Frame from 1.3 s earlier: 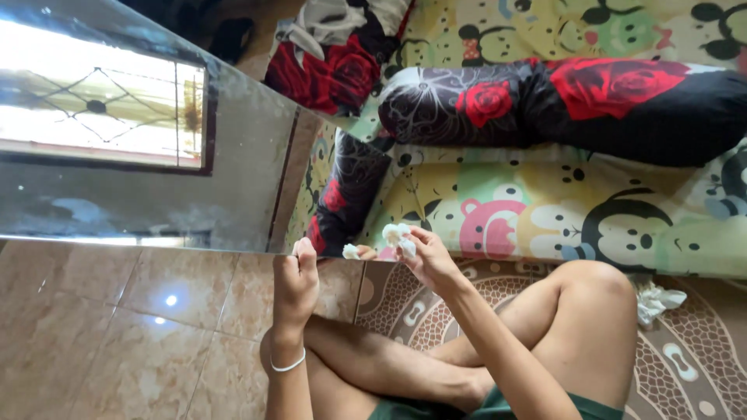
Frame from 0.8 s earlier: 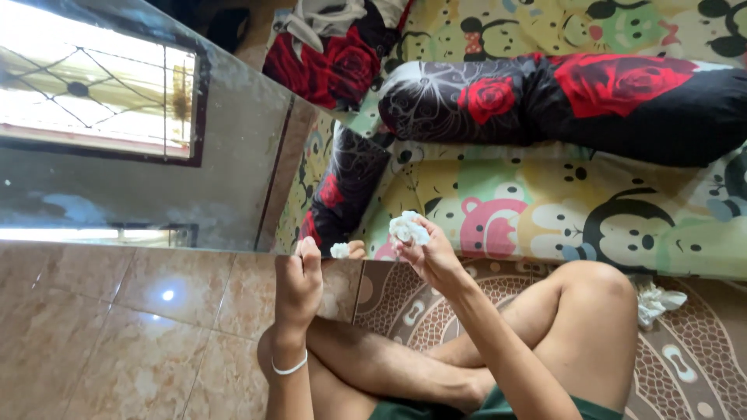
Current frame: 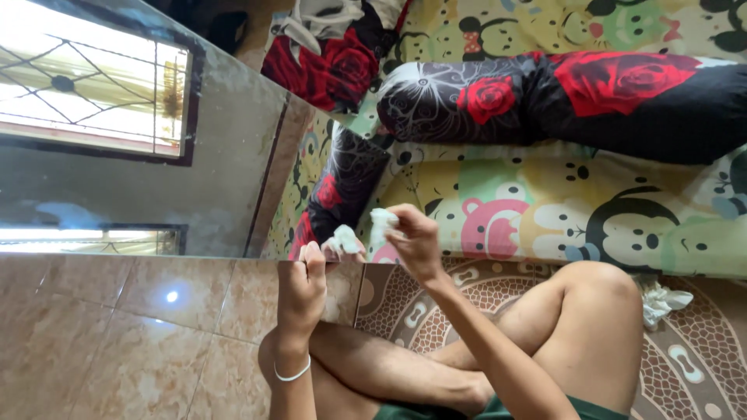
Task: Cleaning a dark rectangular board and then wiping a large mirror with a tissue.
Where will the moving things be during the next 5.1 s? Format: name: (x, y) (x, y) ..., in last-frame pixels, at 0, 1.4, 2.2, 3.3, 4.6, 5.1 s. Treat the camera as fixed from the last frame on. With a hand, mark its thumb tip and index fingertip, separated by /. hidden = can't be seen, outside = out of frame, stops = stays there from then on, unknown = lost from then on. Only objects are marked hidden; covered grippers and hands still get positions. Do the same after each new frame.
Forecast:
large rectangular mirror: (177, 157) (178, 153) (152, 159) (210, 147) (199, 149) (192, 153)
crumpled white tissue: (382, 226) (371, 240) (295, 226) (373, 205) (424, 229) (414, 227)
left hand: (316, 242)/(326, 259) (318, 246)/(320, 267) (330, 257)/(320, 228) (314, 249)/(308, 267) (323, 253)/(317, 277) (327, 254)/(322, 275)
right hand: (387, 226)/(384, 219) (375, 242)/(376, 235) (312, 236)/(302, 220) (384, 205)/(380, 199) (426, 220)/(417, 219) (420, 217)/(411, 213)

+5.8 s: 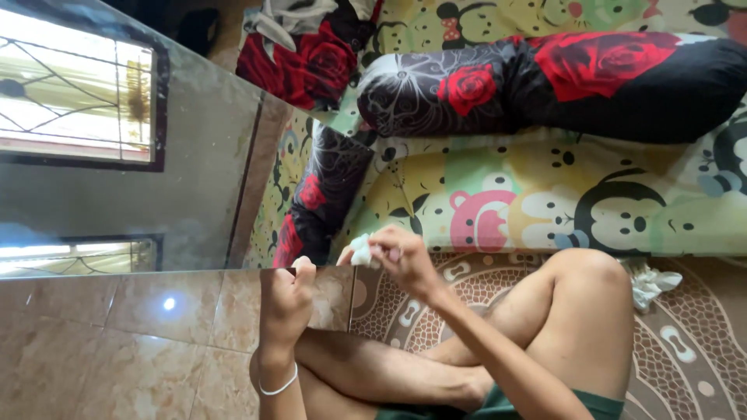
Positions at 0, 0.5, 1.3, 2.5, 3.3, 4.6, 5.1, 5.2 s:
large rectangular mirror: (161, 166) (162, 166) (167, 174) (145, 175) (138, 177) (132, 161) (118, 165) (105, 165)
crumpled white tissue: (366, 251) (368, 254) (406, 230) (343, 250) (324, 217) (310, 229) (398, 217) (418, 211)
left hand: (307, 258)/(300, 286) (304, 261)/(298, 286) (297, 270)/(297, 290) (313, 271)/(327, 252) (311, 273)/(312, 232) (317, 271)/(313, 247) (322, 275)/(316, 242) (323, 273)/(321, 249)
right hand: (375, 249)/(367, 243) (376, 252)/(372, 247) (413, 224)/(404, 223) (357, 252)/(356, 244) (332, 225)/(326, 212) (326, 243)/(320, 231) (398, 221)/(396, 215) (412, 213)/(413, 210)

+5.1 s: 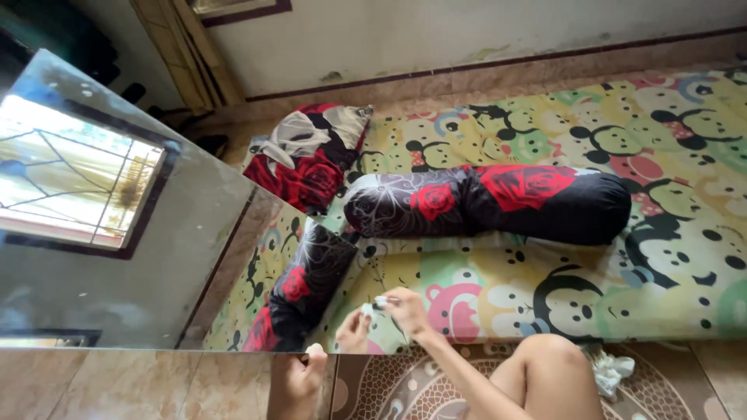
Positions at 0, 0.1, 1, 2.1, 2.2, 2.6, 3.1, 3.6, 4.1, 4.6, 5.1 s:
large rectangular mirror: (161, 239) (151, 239) (144, 230) (143, 215) (146, 218) (141, 223) (141, 241) (152, 255) (156, 244) (159, 242) (166, 244)
crumpled white tissue: (379, 302) (396, 298) (353, 252) (321, 276) (320, 285) (290, 309) (253, 264) (338, 279) (334, 289) (333, 280) (327, 290)
left hand: (316, 345)/(312, 315) (317, 343)/(316, 321) (334, 334)/(324, 332) (346, 328)/(325, 285) (346, 329)/(317, 285) (334, 334)/(322, 311) (330, 343)/(318, 335) (325, 342)/(311, 301) (329, 336)/(302, 297) (335, 337)/(324, 293) (331, 334)/(324, 299)
right hand: (379, 306)/(377, 301) (391, 300)/(391, 298) (361, 246)/(352, 236) (332, 290)/(326, 274) (333, 296)/(328, 281) (308, 318)/(301, 304) (276, 263)/(268, 247) (351, 272)/(340, 270) (347, 277)/(339, 268) (334, 288)/(336, 281) (334, 304)/(331, 294)

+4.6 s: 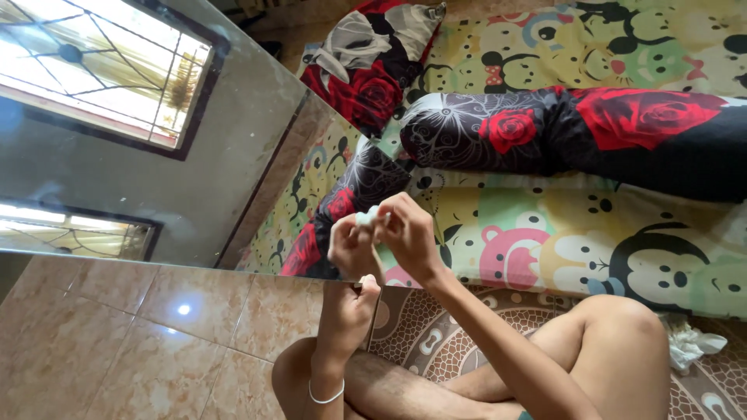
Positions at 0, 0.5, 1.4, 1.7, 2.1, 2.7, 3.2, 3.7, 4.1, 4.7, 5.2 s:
large rectangular mirror: (184, 161) (194, 163) (205, 138) (191, 147) (201, 146) (204, 146) (203, 151) (173, 151) (178, 149) (246, 172) (242, 176)
crumpled white tissue: (372, 217) (364, 227) (324, 234) (334, 246) (351, 256) (396, 235) (391, 245) (409, 244) (278, 194) (451, 260) (437, 237)
left hand: (369, 278)/(361, 231) (366, 275)/(360, 237) (382, 274)/(354, 235) (372, 281)/(349, 235) (368, 279)/(341, 249) (377, 274)/(377, 238) (378, 279)/(379, 247) (375, 274)/(379, 268) (372, 284)/(364, 278) (340, 276)/(337, 255) (348, 284)/(352, 276)
right hand: (373, 226)/(376, 218) (372, 242)/(369, 232) (341, 239)/(336, 226) (350, 253)/(340, 241) (366, 265)/(359, 252) (401, 241)/(396, 233) (398, 255)/(393, 246) (418, 245)/(411, 239) (299, 214)/(291, 195) (451, 256)/(447, 251) (438, 236)/(435, 232)

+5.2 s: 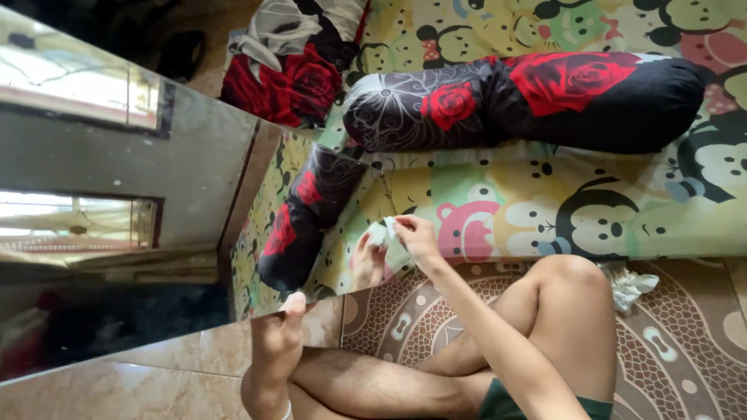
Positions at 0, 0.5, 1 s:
large rectangular mirror: (158, 204) (129, 208) (123, 219)
crumpled white tissue: (392, 226) (352, 198) (323, 162)
left hand: (300, 296)/(303, 286) (318, 294)/(318, 295) (334, 303)/(337, 326)
right hand: (393, 225)/(389, 221) (355, 201)/(350, 195) (336, 168)/(330, 160)

